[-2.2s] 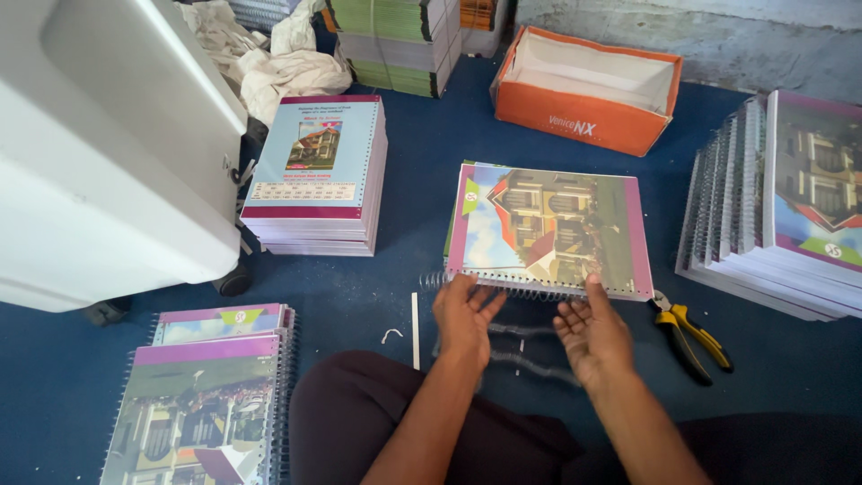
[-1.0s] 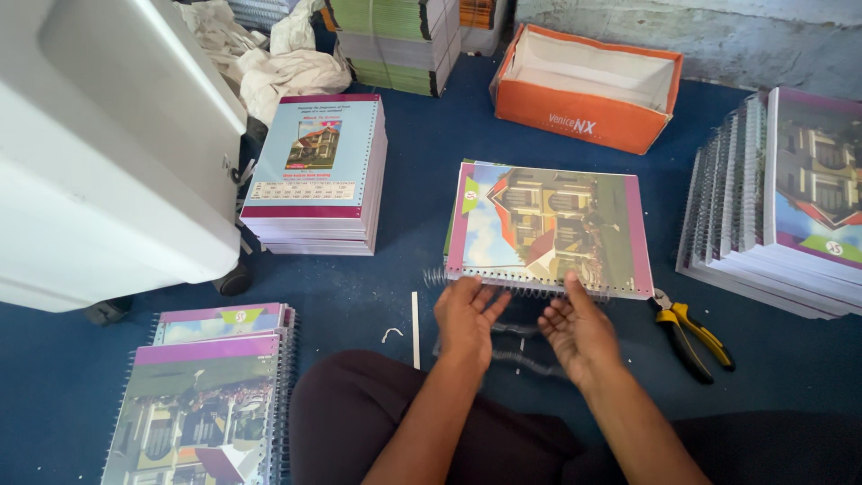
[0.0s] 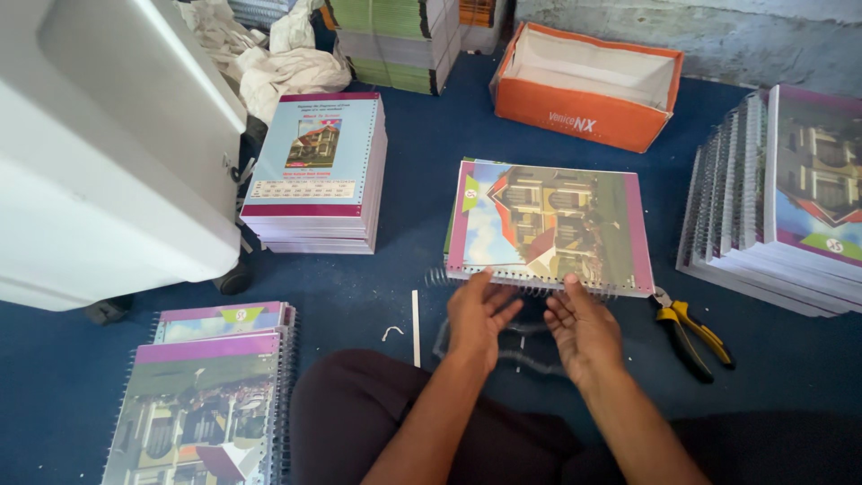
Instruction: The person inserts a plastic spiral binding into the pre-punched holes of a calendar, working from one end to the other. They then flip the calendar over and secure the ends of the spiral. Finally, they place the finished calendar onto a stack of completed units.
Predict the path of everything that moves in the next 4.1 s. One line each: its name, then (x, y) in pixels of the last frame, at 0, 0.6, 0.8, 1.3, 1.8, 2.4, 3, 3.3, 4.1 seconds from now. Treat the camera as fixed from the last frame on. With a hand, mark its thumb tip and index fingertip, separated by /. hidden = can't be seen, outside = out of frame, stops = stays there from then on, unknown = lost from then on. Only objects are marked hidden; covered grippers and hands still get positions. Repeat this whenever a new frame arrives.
left hand: (486, 271)/(494, 269) (469, 263)/(474, 279) (461, 266)/(472, 269) (467, 274)/(469, 271) (478, 274)/(476, 272) (487, 276)/(484, 271) (507, 277)/(501, 276) (494, 270)/(496, 279) (459, 273)/(466, 267)
right hand: (571, 280)/(566, 285) (614, 283)/(590, 287) (615, 281)/(587, 294) (616, 274)/(590, 287) (619, 278)/(594, 283) (591, 272)/(572, 293) (576, 277)/(560, 285) (557, 284)/(554, 285) (581, 280)/(579, 289)

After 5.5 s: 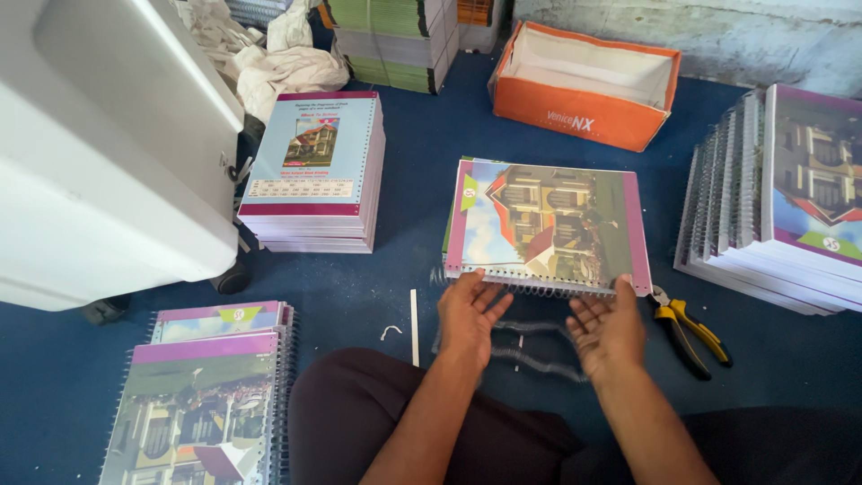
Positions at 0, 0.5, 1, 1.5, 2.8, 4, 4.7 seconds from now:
left hand: (476, 271)/(484, 268) (480, 269)/(479, 275) (508, 279)/(502, 274) (494, 275)/(492, 272) (499, 272)/(496, 282) (490, 262)/(488, 280) (481, 261)/(482, 269)
right hand: (625, 278)/(598, 289) (629, 277)/(601, 281) (623, 273)/(597, 288) (628, 278)/(593, 294) (554, 284)/(550, 277) (586, 283)/(580, 282) (616, 281)/(594, 291)

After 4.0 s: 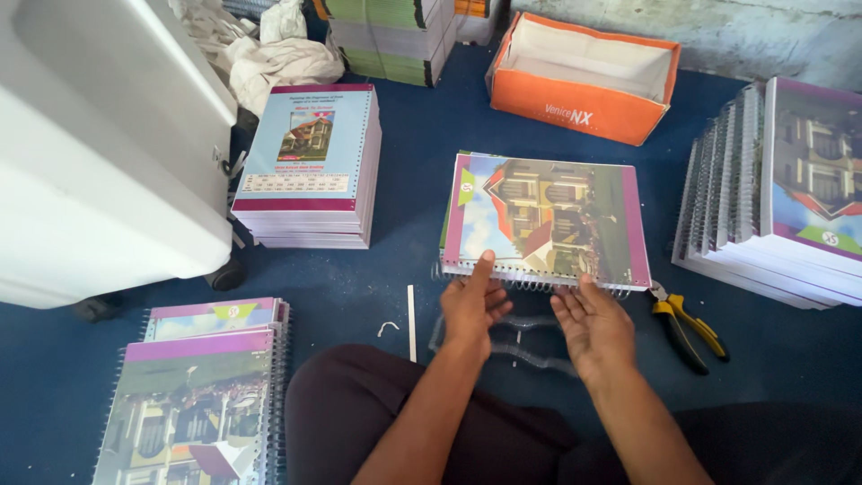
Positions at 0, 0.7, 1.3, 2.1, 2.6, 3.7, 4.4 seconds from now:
left hand: (489, 256)/(488, 274) (481, 255)/(482, 263) (464, 263)/(476, 260) (481, 263)/(482, 265) (484, 263)/(489, 273) (475, 263)/(481, 264) (475, 259)/(481, 270)
right hand: (587, 277)/(580, 276) (617, 275)/(595, 285) (630, 277)/(611, 281) (587, 276)/(579, 285) (574, 279)/(569, 281) (583, 269)/(575, 282) (612, 271)/(599, 278)

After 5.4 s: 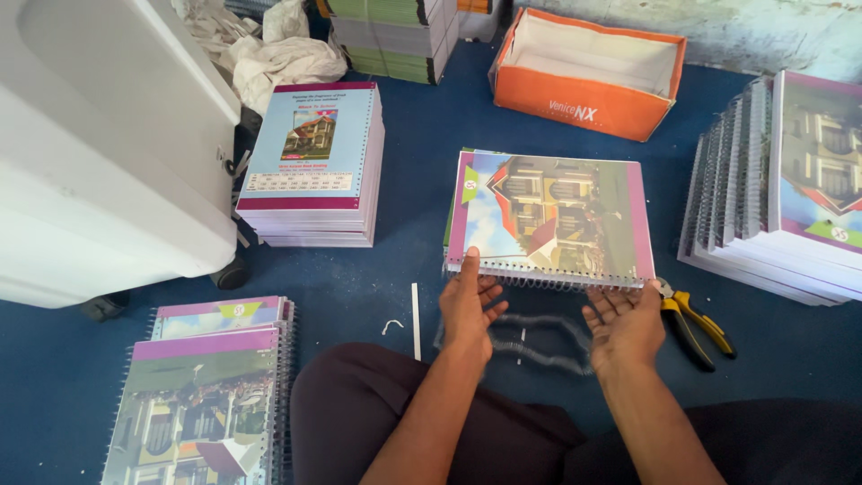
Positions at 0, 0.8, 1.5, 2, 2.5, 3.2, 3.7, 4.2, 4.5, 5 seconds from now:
left hand: (472, 253)/(487, 270) (465, 266)/(471, 259) (464, 263)/(471, 260) (491, 263)/(492, 260) (509, 267)/(505, 266) (480, 255)/(478, 270) (506, 261)/(501, 274) (477, 254)/(479, 269) (467, 257)/(477, 259) (463, 254)/(479, 268)
right hand: (654, 281)/(620, 282) (643, 274)/(621, 277) (647, 270)/(617, 278) (623, 266)/(608, 274) (586, 270)/(582, 279) (564, 274)/(557, 268) (577, 274)/(564, 275) (601, 270)/(588, 269) (597, 262)/(581, 280) (654, 287)/(621, 281)

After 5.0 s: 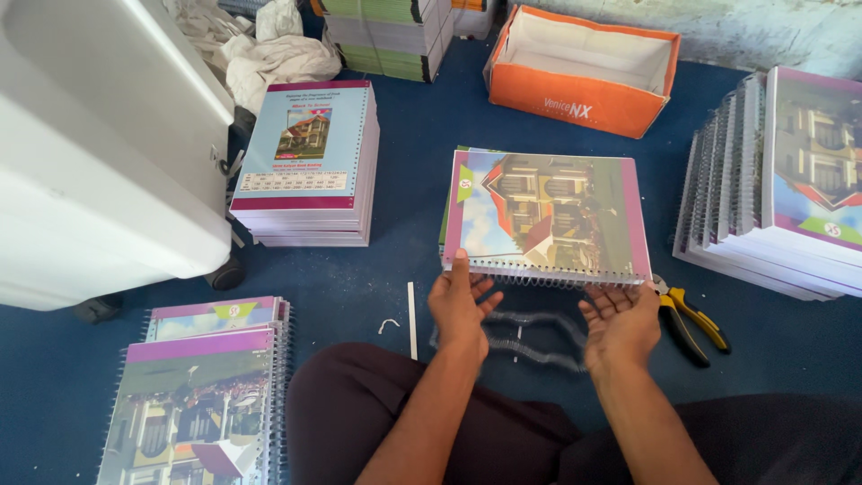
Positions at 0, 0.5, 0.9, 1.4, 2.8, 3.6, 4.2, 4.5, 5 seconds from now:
purple-edged calendar with house picture: (547, 214) (546, 214) (545, 215) (548, 214) (547, 214) (543, 213) (555, 209) (556, 208) (594, 258)
clear plastic spiral coil: (545, 272) (545, 272) (544, 273) (547, 272) (545, 273) (540, 266) (557, 252) (556, 244) (603, 225)
left hand: (459, 253)/(475, 267) (458, 255)/(475, 260) (460, 265)/(472, 258) (481, 262)/(488, 263) (535, 306)/(521, 290) (465, 296)/(425, 267) (461, 259)/(447, 224) (457, 244)/(441, 219) (449, 239)/(428, 219)
right hand: (650, 284)/(618, 278) (647, 278)/(614, 279) (648, 267)/(617, 277) (639, 266)/(613, 277) (591, 266)/(581, 276) (664, 255)/(652, 262) (657, 283)/(658, 236) (652, 265)/(661, 232) (729, 256)/(754, 226)

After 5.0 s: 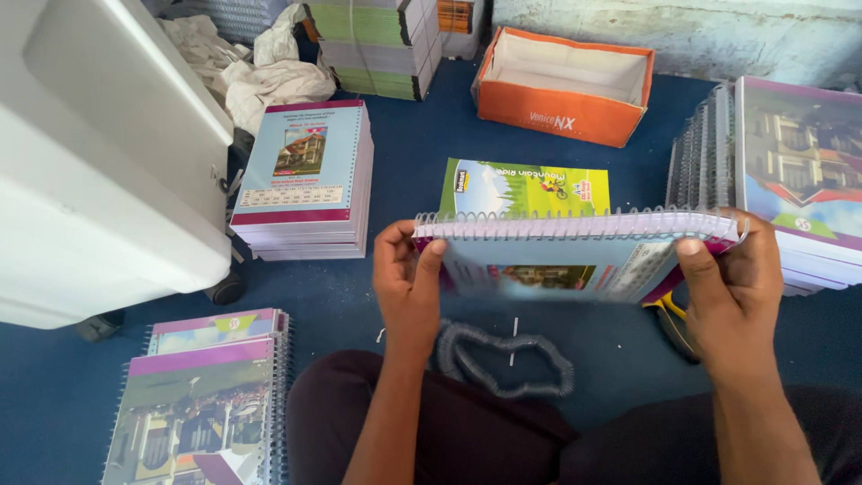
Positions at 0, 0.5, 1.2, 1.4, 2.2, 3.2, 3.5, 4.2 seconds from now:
purple-edged calendar with house picture: (572, 256) (545, 270) (543, 277) (544, 273) (516, 264) (516, 265) stops
clear plastic spiral coil: (576, 224) (550, 228) (547, 242) (547, 241) (528, 234) stops
left hand: (437, 240)/(418, 223) (443, 241)/(427, 230) (470, 264)/(449, 246) (469, 265)/(447, 246) (641, 289)/(658, 234) (644, 263)/(645, 248) (638, 267)/(645, 251) (650, 261)/(654, 253)
right hand: (690, 248)/(710, 220) (642, 261)/(647, 244) (598, 273)/(617, 259) (600, 269)/(621, 255) (608, 277)/(616, 250) (658, 262)/(648, 253) (652, 264)/(642, 255) (652, 256)/(641, 248)

